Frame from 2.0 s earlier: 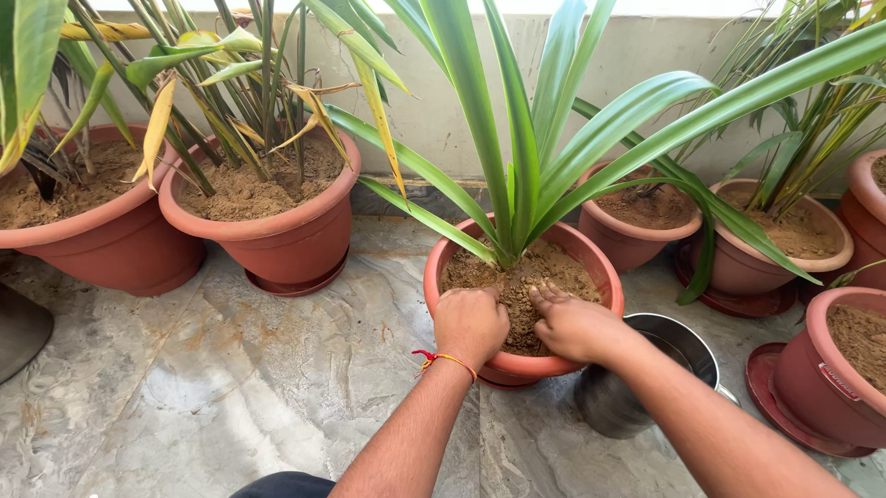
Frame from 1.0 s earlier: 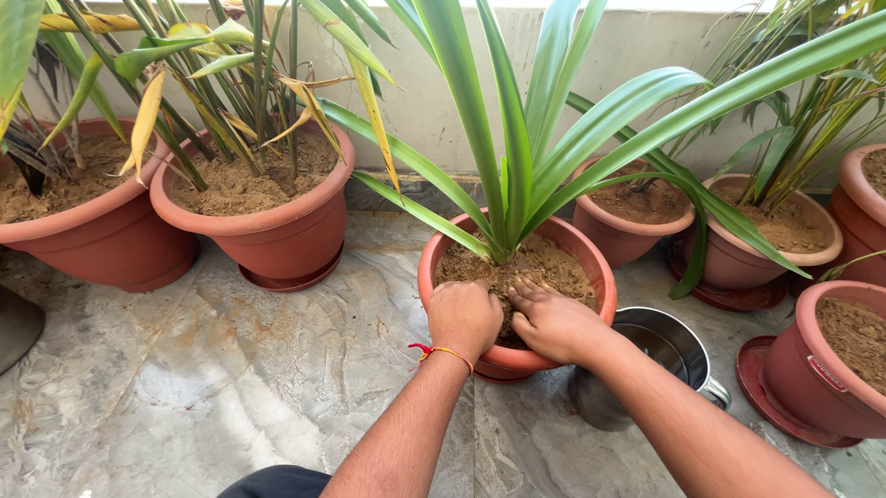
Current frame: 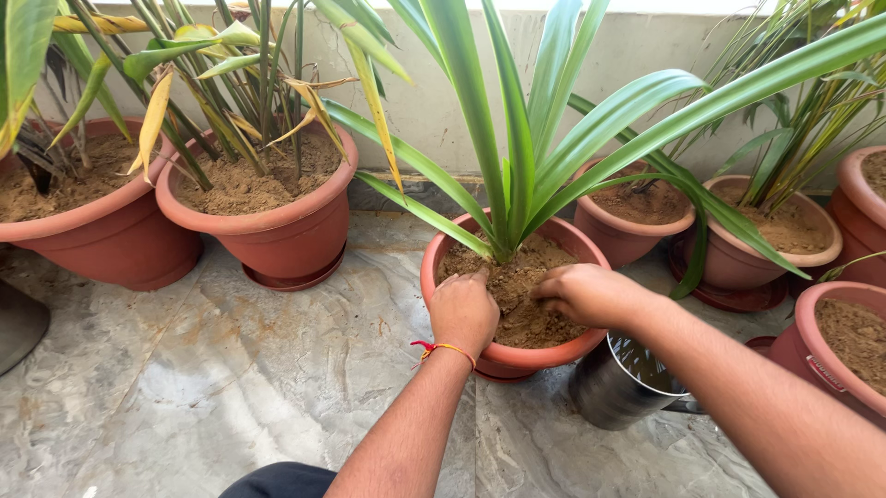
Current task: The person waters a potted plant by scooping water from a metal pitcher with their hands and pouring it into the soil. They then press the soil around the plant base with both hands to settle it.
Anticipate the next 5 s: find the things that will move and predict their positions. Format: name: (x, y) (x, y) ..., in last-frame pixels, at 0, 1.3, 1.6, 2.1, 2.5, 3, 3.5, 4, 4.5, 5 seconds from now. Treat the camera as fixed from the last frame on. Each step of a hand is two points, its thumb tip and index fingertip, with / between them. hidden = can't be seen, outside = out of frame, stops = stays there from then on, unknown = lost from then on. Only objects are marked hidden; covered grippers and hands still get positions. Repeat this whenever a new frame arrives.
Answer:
left hand: (481, 289)/(485, 276) (488, 304)/(485, 305) (488, 306)/(485, 308) (485, 298)/(483, 300) (482, 294)/(481, 291) (479, 286)/(479, 263) (481, 288)/(479, 270) (505, 305)/(503, 282) (517, 318)/(507, 287) (515, 313)/(509, 292)
right hand: (552, 309)/(536, 298) (557, 285)/(536, 251) (561, 270)/(539, 238) (556, 299)/(532, 262) (532, 311)/(523, 274) (513, 321)/(493, 288) (529, 326)/(504, 327) (558, 304)/(531, 271) (539, 318)/(518, 289) (625, 319)/(634, 326)

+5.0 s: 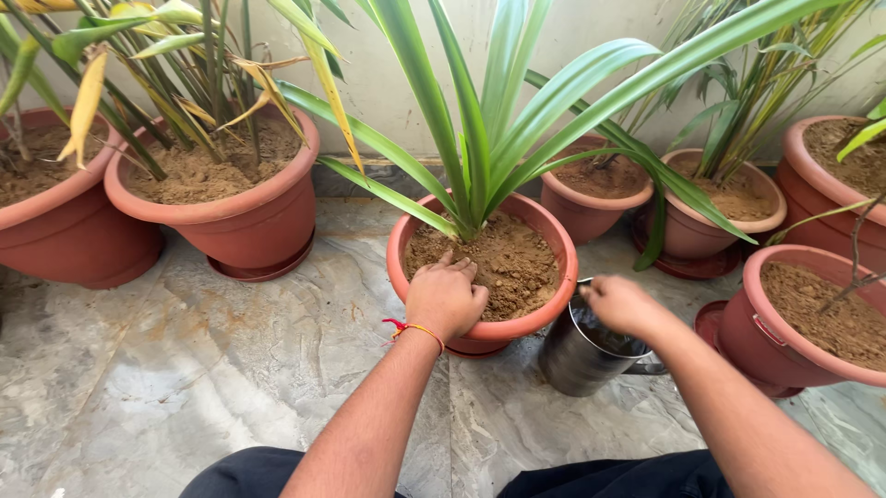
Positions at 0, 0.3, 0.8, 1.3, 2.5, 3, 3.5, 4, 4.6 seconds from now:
left hand: (476, 287)/(470, 268) (472, 284)/(466, 273) (471, 279)/(464, 271) (470, 281)/(461, 282) (469, 282)/(460, 283) (469, 282)/(460, 283) (470, 283)/(462, 284) (476, 290)/(472, 258) (485, 302)/(483, 264)
right hand: (582, 289)/(591, 295) (572, 316)/(573, 312) (535, 207)/(554, 232) (507, 235)/(511, 253) (599, 268)/(614, 277) (513, 212)/(532, 235) (495, 234)/(502, 259) (531, 275)/(510, 255) (509, 298)/(505, 263)

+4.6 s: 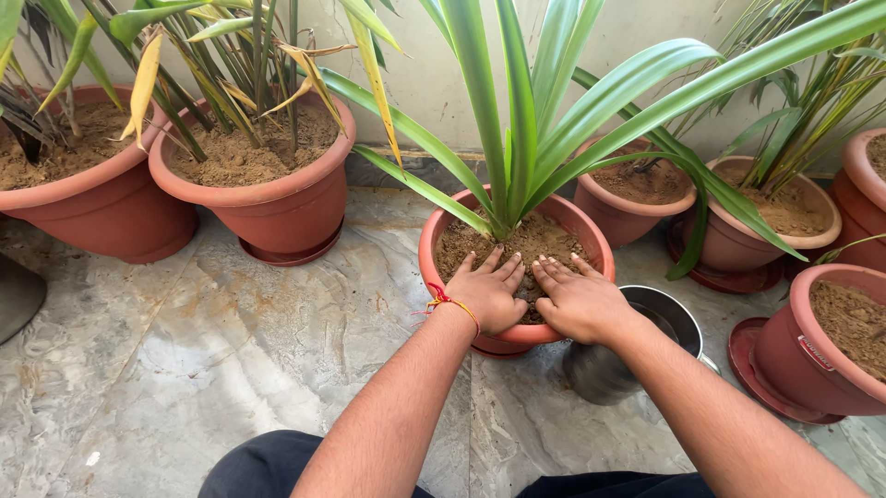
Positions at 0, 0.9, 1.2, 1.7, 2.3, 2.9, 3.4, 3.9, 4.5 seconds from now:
left hand: (521, 303)/(520, 264) (508, 296)/(508, 267) (508, 297)/(508, 269) (511, 288)/(508, 263) (509, 289)/(500, 275) (510, 290)/(488, 256) (511, 294)/(490, 253) (508, 292)/(490, 255) (449, 249)/(454, 255)
right hand: (545, 300)/(542, 264) (633, 295)/(626, 302) (614, 324)/(604, 334) (635, 267)/(641, 273) (522, 209)/(510, 201) (553, 222)/(541, 220) (631, 301)/(625, 305) (639, 301)/(635, 303) (482, 209)/(472, 215)

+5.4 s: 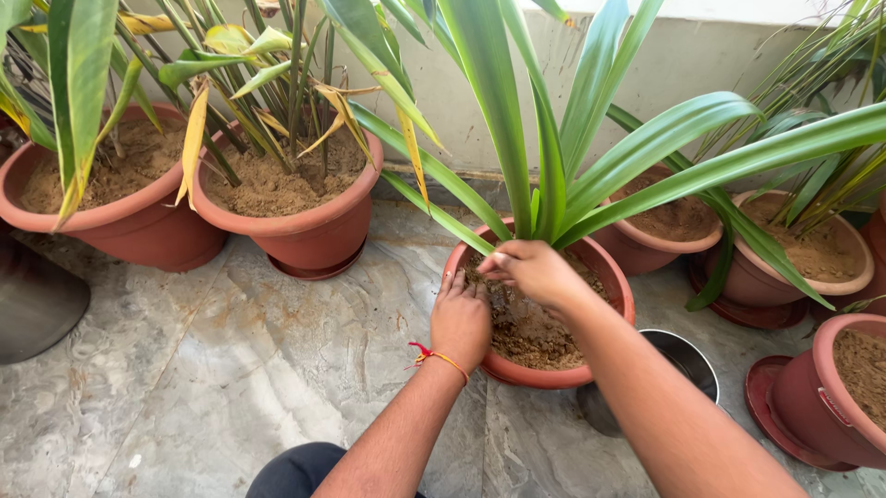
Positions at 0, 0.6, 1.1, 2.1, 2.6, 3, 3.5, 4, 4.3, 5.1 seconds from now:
left hand: (480, 302)/(477, 283) (532, 330)/(498, 294) (534, 326)/(505, 289) (524, 309)/(514, 292) (498, 273)/(512, 266) (480, 248)/(507, 258) (504, 269)/(514, 263) (500, 305)/(508, 291) (507, 315)/(512, 295) (507, 316)/(509, 301)
right hand: (497, 257)/(485, 268) (666, 327)/(657, 343) (636, 362)/(637, 357) (658, 301)/(656, 304) (566, 252)/(542, 246) (561, 236)/(529, 237) (624, 282)/(603, 277) (647, 357)/(638, 362) (635, 357)/(624, 363) (598, 253)/(601, 254)

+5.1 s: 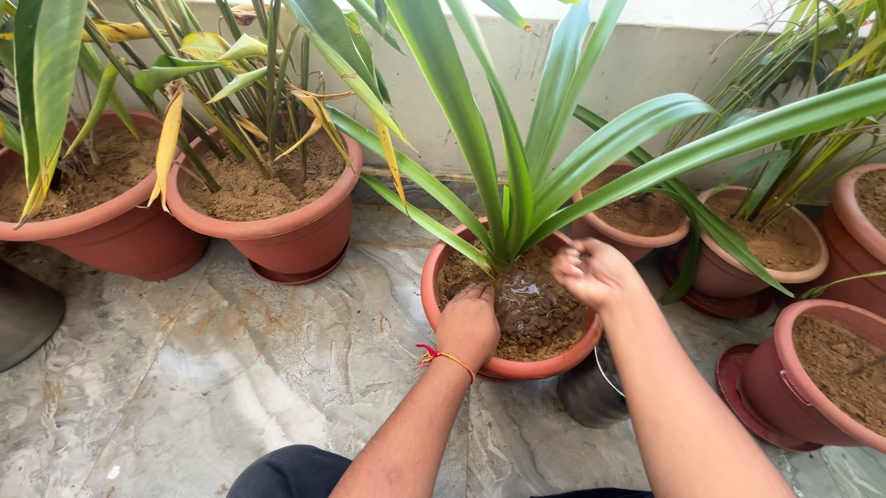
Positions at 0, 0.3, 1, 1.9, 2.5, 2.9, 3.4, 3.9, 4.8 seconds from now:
left hand: (487, 308)/(488, 294) (486, 310)/(486, 304) (463, 286)/(474, 262) (484, 316)/(495, 307) (482, 315)/(495, 306) (461, 300)/(473, 275) (427, 272)/(436, 249) (426, 270)/(436, 248) (486, 322)/(475, 294)
right hand: (573, 246)/(576, 246) (578, 208)/(569, 208) (496, 272)/(516, 296) (583, 280)/(589, 302) (605, 360)/(597, 363) (622, 311)/(626, 321) (455, 246)/(461, 253) (448, 262)/(461, 273) (539, 293)/(529, 299)

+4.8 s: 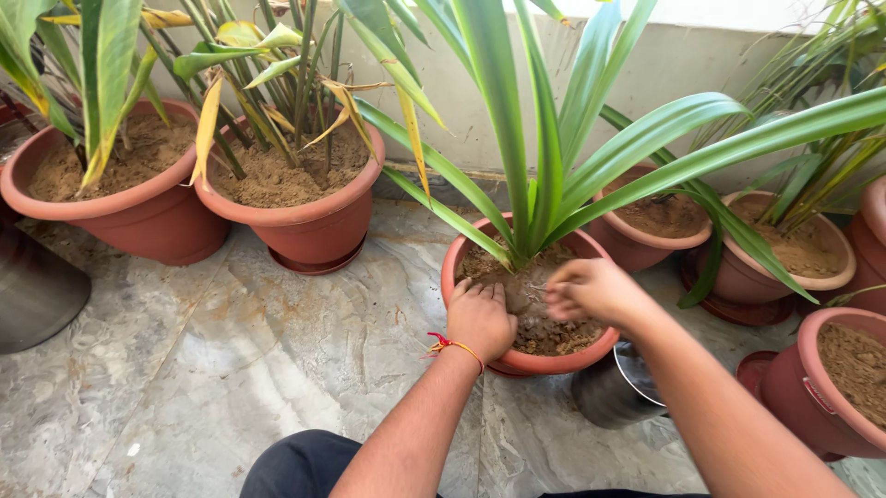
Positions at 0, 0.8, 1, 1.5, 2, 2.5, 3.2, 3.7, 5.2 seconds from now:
right hand: (561, 285)/(551, 290) (623, 342)/(621, 347) (623, 348)/(616, 357) (602, 248)/(589, 245) (594, 214)/(587, 197) (625, 241)/(607, 244) (626, 352)/(620, 360) (599, 267)/(611, 275) (601, 290)/(588, 285)

